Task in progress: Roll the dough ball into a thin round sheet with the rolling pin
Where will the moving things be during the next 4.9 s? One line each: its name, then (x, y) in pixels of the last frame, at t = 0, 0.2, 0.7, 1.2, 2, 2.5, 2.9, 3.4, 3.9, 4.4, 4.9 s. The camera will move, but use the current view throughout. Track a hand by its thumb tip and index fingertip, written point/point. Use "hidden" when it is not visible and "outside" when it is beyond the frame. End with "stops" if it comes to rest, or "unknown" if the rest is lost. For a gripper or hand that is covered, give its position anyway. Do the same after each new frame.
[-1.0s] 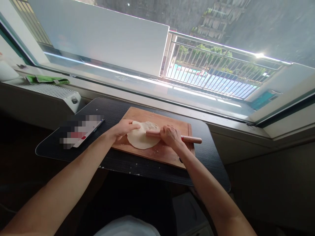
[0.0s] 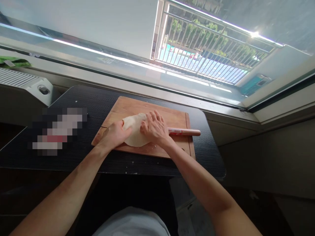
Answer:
flattened white dough sheet: (136, 130) (139, 129) (136, 130) (139, 127) (137, 125) (135, 123) (135, 122) (134, 120) (134, 118) (148, 122) (138, 125)
wooden rolling pin: (171, 131) (170, 123) (171, 130) (171, 128) (171, 127) (170, 130) (170, 126) (169, 124) (169, 121) (189, 127) (173, 128)
right hand: (144, 116)/(147, 109) (145, 113)/(148, 110) (145, 117)/(146, 111) (148, 114)/(149, 109) (148, 114)/(149, 111) (145, 115)/(146, 110) (146, 113)/(148, 108) (147, 112)/(148, 109) (153, 109)/(155, 114) (176, 113)/(175, 121) (151, 115)/(150, 114)

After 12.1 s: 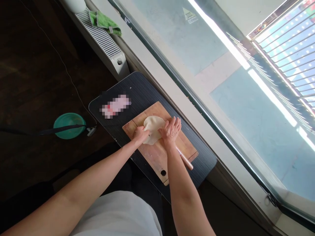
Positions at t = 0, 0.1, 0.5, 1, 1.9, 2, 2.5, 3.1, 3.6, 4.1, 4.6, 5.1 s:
wooden rolling pin: (176, 148) (171, 154) (172, 152) (177, 146) (175, 149) (179, 144) (175, 149) (180, 143) (178, 146) (179, 146) (178, 149) (180, 145)
left hand: (149, 132)/(148, 133) (149, 131)/(148, 133) (151, 132)/(148, 133) (150, 133)/(149, 134) (151, 133)/(151, 133) (151, 133)/(151, 133) (151, 133)/(153, 132) (150, 131)/(152, 131) (151, 132)/(153, 131) (151, 131)/(154, 130) (152, 135)/(151, 132) (152, 136)/(152, 133)
right hand: (164, 124)/(169, 119) (163, 125)/(167, 119) (164, 125)/(167, 118) (168, 124)/(172, 118) (167, 124)/(171, 118) (170, 123)/(175, 117) (168, 124)/(172, 119) (170, 123)/(176, 117) (168, 123)/(172, 119) (170, 129)/(168, 133) (162, 129)/(165, 122) (162, 128)/(167, 120)

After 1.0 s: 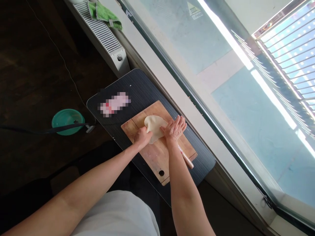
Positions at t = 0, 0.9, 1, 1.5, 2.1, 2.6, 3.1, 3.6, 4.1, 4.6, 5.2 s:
left hand: (149, 132)/(149, 133) (151, 133)/(151, 132) (151, 133)/(151, 133) (151, 132)/(153, 132) (150, 131)/(152, 131) (150, 131)/(153, 130) (151, 130)/(154, 130) (151, 134)/(151, 131) (152, 135)/(152, 132) (152, 136)/(151, 134) (157, 138)/(159, 135)
right hand: (168, 124)/(173, 118) (167, 124)/(172, 118) (171, 123)/(176, 117) (168, 124)/(173, 118) (171, 122)/(177, 117) (169, 123)/(172, 119) (170, 129)/(168, 133) (163, 129)/(165, 122) (163, 128)/(167, 120) (161, 131)/(162, 123) (179, 136)/(177, 140)

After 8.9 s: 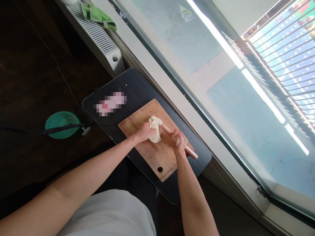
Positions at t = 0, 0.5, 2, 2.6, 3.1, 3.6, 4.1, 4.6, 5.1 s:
wooden rolling pin: (179, 141) (173, 144) (175, 137) (175, 140) (184, 148) (174, 146) (177, 139) (173, 146) (177, 137)
left hand: (156, 131)/(156, 129) (149, 132)/(152, 125) (149, 129)/(149, 126) (150, 133)/(150, 130) (158, 131)/(160, 130) (149, 130)/(151, 127) stops
right hand: (176, 131)/(173, 136) (167, 134)/(166, 138) (163, 125)/(167, 116) (166, 128)/(164, 132) (183, 134)/(177, 139) (162, 127)/(162, 124) (164, 125)/(168, 118) (163, 125)/(167, 118) (165, 123)/(170, 116)

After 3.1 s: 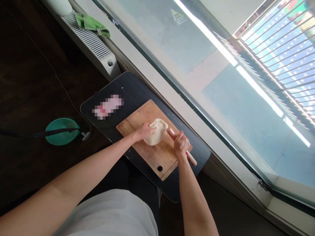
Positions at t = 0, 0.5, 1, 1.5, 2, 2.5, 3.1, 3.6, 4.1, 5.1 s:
flattened white dough sheet: (156, 132) (149, 130) (150, 129) (150, 130) (151, 128) (150, 130) (154, 128) (150, 131) stops
wooden rolling pin: (182, 146) (172, 144) (174, 137) (171, 144) (174, 136) (172, 143) (176, 146) (172, 148) (170, 142) (174, 135)
left hand: (155, 131)/(157, 130) (147, 130)/(148, 128) (147, 129)/(148, 127) (146, 129)/(148, 127) (146, 128)/(148, 127) (146, 129)/(147, 128) (154, 127)/(155, 125) (147, 132)/(149, 125) (143, 131)/(145, 123) (151, 129)/(151, 128)
right hand: (180, 133)/(175, 138) (159, 127)/(159, 124) (161, 125)/(165, 118) (160, 125)/(164, 118) (162, 123)/(166, 116) (160, 125)/(163, 118) (172, 136)/(170, 140) (168, 137)/(167, 142) (163, 127)/(163, 125) (169, 135)/(168, 133)

